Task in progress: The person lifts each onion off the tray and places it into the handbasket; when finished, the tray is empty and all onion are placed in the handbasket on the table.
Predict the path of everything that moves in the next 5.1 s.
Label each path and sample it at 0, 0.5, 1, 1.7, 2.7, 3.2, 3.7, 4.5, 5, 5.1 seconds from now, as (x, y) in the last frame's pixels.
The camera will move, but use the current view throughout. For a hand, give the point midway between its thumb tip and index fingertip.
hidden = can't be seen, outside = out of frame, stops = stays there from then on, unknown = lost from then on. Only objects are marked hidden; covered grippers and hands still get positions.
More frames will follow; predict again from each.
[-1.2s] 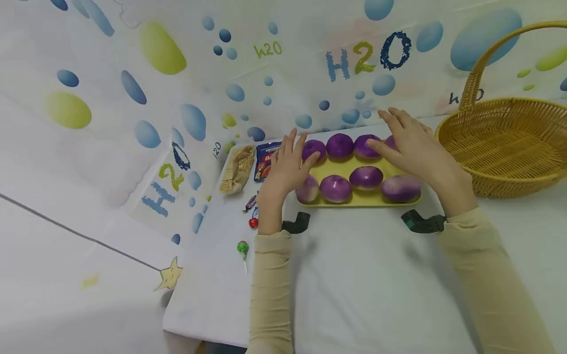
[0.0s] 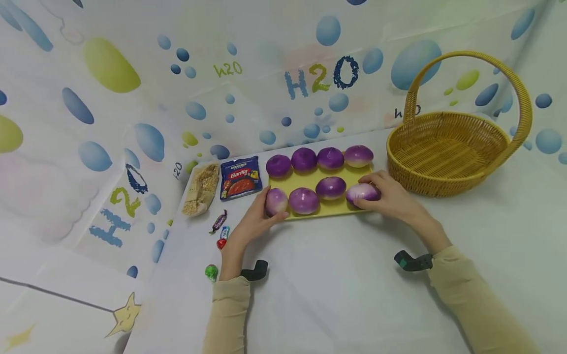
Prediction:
purple and white onion: (362, 195) (398, 155) (425, 165) (434, 148) stops
purple onion: (330, 188) (330, 188) (330, 188) (329, 189) (355, 157) (411, 129) (409, 151) stops
right hand: (351, 192) (389, 155) (421, 150) (324, 181) (345, 155) (403, 124) (410, 123) (288, 195) stops

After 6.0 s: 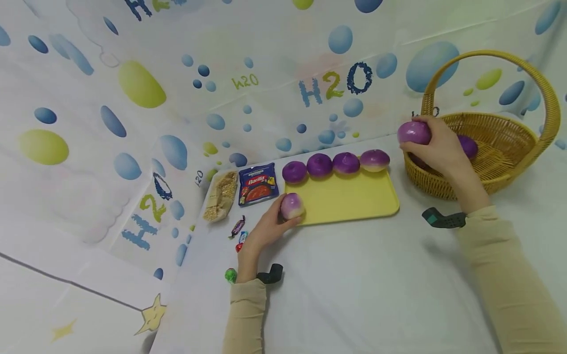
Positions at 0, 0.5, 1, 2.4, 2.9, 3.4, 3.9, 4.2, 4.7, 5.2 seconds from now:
light purple onion: (414, 134) (444, 169) stops
pale purple and white onion: (292, 206) (292, 206) (292, 206) (319, 166) (387, 131) (452, 133) (484, 165) stops
purple and white onion: (374, 160) (374, 160) (374, 160) (374, 160) (374, 160) (374, 160) (374, 160) (374, 160) (370, 160) (365, 149)
right hand: (402, 129) (437, 120) (369, 151) (307, 165) (380, 123) (446, 120) (425, 118) (382, 131) (361, 157) (358, 146)

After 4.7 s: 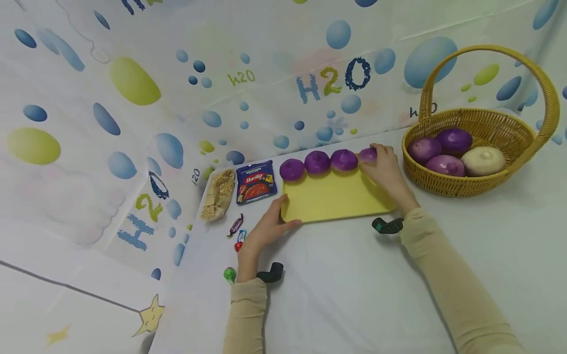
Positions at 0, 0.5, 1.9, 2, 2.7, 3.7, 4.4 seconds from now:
purple and white onion: (369, 156) (364, 146) (487, 125) (482, 124) (494, 136) stops
dark purple onion: (344, 160) (344, 160) (344, 160) (344, 160) (344, 160) (350, 148) (439, 114)
right hand: (360, 154) (357, 143) (486, 111) (474, 108) (367, 127) (342, 146) (428, 108)

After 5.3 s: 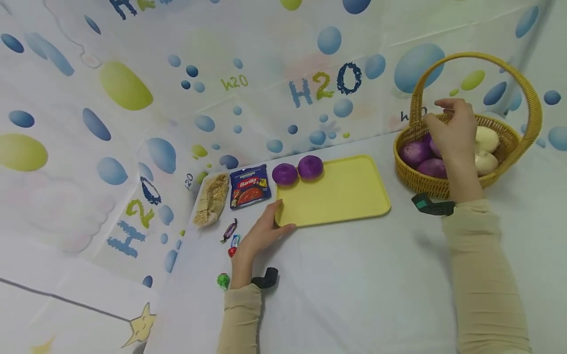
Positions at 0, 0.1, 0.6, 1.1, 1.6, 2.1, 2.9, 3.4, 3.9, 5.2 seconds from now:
dark purple onion: (310, 167) (310, 167) (310, 167) (306, 167) (332, 153) (374, 133) (465, 123) (458, 119) stops
dark purple onion: (284, 174) (284, 174) (284, 174) (284, 174) (284, 174) (284, 174) (284, 174) (284, 174) (284, 174) (330, 155)
right hand: (424, 108) (405, 113) (316, 162) (295, 166) (322, 150) (367, 125) (466, 110) (425, 110) (331, 152) (319, 154)

